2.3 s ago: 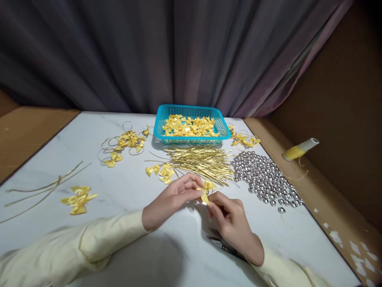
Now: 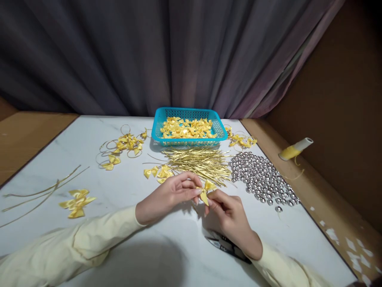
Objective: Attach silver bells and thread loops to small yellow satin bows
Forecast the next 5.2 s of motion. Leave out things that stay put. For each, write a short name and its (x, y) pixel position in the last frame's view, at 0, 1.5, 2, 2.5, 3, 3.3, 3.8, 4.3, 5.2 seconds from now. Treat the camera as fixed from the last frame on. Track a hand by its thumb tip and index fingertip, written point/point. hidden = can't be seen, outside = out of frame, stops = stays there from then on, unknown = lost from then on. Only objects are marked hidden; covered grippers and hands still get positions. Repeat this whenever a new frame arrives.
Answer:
yellow satin bow with bell and loop: (205, 191) (205, 193) (201, 188) (199, 199) (199, 202) (199, 202) (200, 199) (200, 204) (200, 204)
left hand: (201, 191)/(201, 189) (203, 195)/(200, 188) (200, 189)/(197, 182) (199, 202)/(200, 193) (201, 206)/(203, 196) (199, 203)/(202, 196) (200, 207)/(189, 211) (199, 202)/(191, 213) (204, 201)/(196, 201)
right hand: (208, 200)/(208, 214) (209, 203)/(209, 216) (207, 203)/(209, 216) (217, 194)/(209, 190) (203, 201)/(201, 203) (204, 199)/(204, 203) stops

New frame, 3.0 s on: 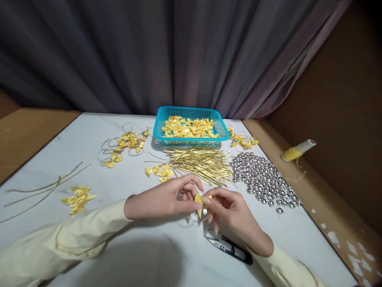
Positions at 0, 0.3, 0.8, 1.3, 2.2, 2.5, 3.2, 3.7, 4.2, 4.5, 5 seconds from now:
yellow satin bow with bell and loop: (201, 202) (201, 201) (202, 199) (201, 204) (202, 204) (202, 204) (202, 205) (204, 194) (202, 189) (202, 187) (205, 186)
sewing needle with yellow thread: hidden hidden hidden hidden hidden hidden hidden (232, 166) (210, 197) (205, 198) (208, 194)
left hand: (203, 205)/(205, 195) (201, 203)/(204, 195) (202, 206)/(190, 211) (200, 201)/(192, 212) (206, 201)/(198, 200) (206, 201)/(202, 195) (208, 204)/(202, 215) (206, 194)/(201, 203) (204, 190)/(202, 198) (202, 190)/(201, 198) (203, 189)/(204, 195)
right hand: (204, 200)/(202, 202) (206, 199)/(205, 203) (207, 197)/(206, 202) (205, 201)/(204, 206) (206, 200)/(206, 205) (206, 199)/(206, 204) (206, 199)/(206, 206) (242, 176)/(231, 170) (213, 200)/(216, 210) (208, 200)/(210, 214) (210, 198)/(213, 210)

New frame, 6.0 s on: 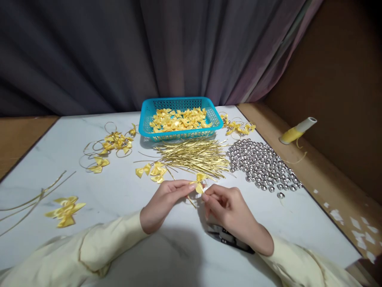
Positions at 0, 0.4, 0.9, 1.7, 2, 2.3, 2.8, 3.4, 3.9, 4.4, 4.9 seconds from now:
left hand: (196, 186)/(203, 188) (196, 186)/(201, 191) (197, 188)/(202, 191) (196, 186)/(196, 194) (196, 185)/(194, 192) (195, 184)/(197, 189) (196, 186)/(196, 191) (196, 188)/(196, 194) (195, 189)/(192, 195) (194, 192)/(193, 195) (191, 192)/(193, 194)

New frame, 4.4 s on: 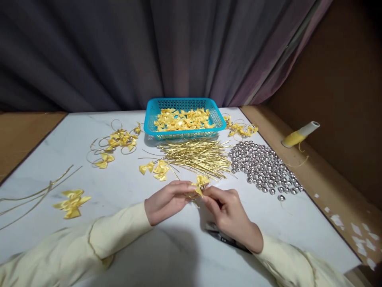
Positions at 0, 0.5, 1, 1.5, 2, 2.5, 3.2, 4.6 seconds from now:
left hand: (196, 189)/(195, 192) (193, 189)/(195, 191) (192, 188)/(188, 193) (194, 188)/(191, 195) (192, 189)/(186, 194) (192, 192)/(186, 195) (196, 192)/(197, 201) (194, 188)/(193, 197)
right hand: (205, 199)/(204, 209) (205, 200)/(202, 207) (201, 195)/(201, 204) (196, 195)/(202, 207) (198, 197)/(203, 210) (200, 198)/(198, 211) (198, 196)/(195, 206) (193, 198)/(198, 217)

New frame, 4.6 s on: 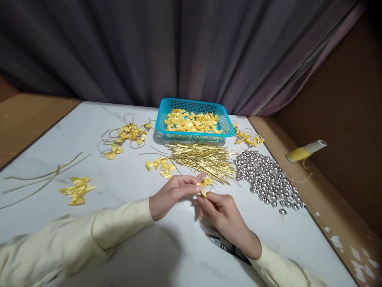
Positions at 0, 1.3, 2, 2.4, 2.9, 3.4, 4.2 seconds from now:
yellow satin bow with bell and loop: (205, 187) (203, 195) (205, 198) (205, 201) (205, 206) (206, 209) (205, 206)
sewing needle with yellow thread: hidden hidden (211, 186) (232, 177) (263, 165) (335, 166) hidden
left hand: (204, 188)/(202, 197) (204, 200)/(206, 208) (208, 199)/(205, 206) (207, 201)/(205, 208) (206, 209)/(200, 213) (207, 211)/(200, 215) (206, 206)/(200, 210)
right hand: (200, 199)/(203, 218) (210, 192)/(213, 208) (214, 192)/(219, 208) (209, 194)/(217, 210) (266, 168)/(261, 185) (355, 162)/(346, 176) (210, 205)/(213, 202)

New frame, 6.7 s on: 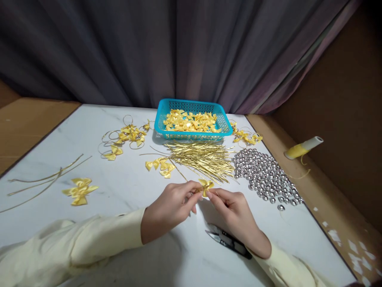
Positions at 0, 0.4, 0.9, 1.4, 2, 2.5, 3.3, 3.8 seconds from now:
yellow satin bow with bell and loop: (205, 187) (204, 188) (205, 189) (203, 191) (200, 202) (199, 203) (200, 199) (201, 200)
left hand: (201, 195)/(203, 194) (199, 199)/(203, 201) (205, 195)/(203, 203) (207, 205)/(206, 206) (205, 192)/(202, 192) (212, 201)/(203, 206) (205, 192)/(204, 202) (205, 191)/(203, 202)
right hand: (210, 195)/(202, 200) (208, 196)/(200, 200) (209, 196)/(205, 207) (205, 198)/(208, 213) (209, 205)/(217, 221) (212, 202)/(208, 208) (209, 203)/(209, 206) (212, 203)/(207, 211)

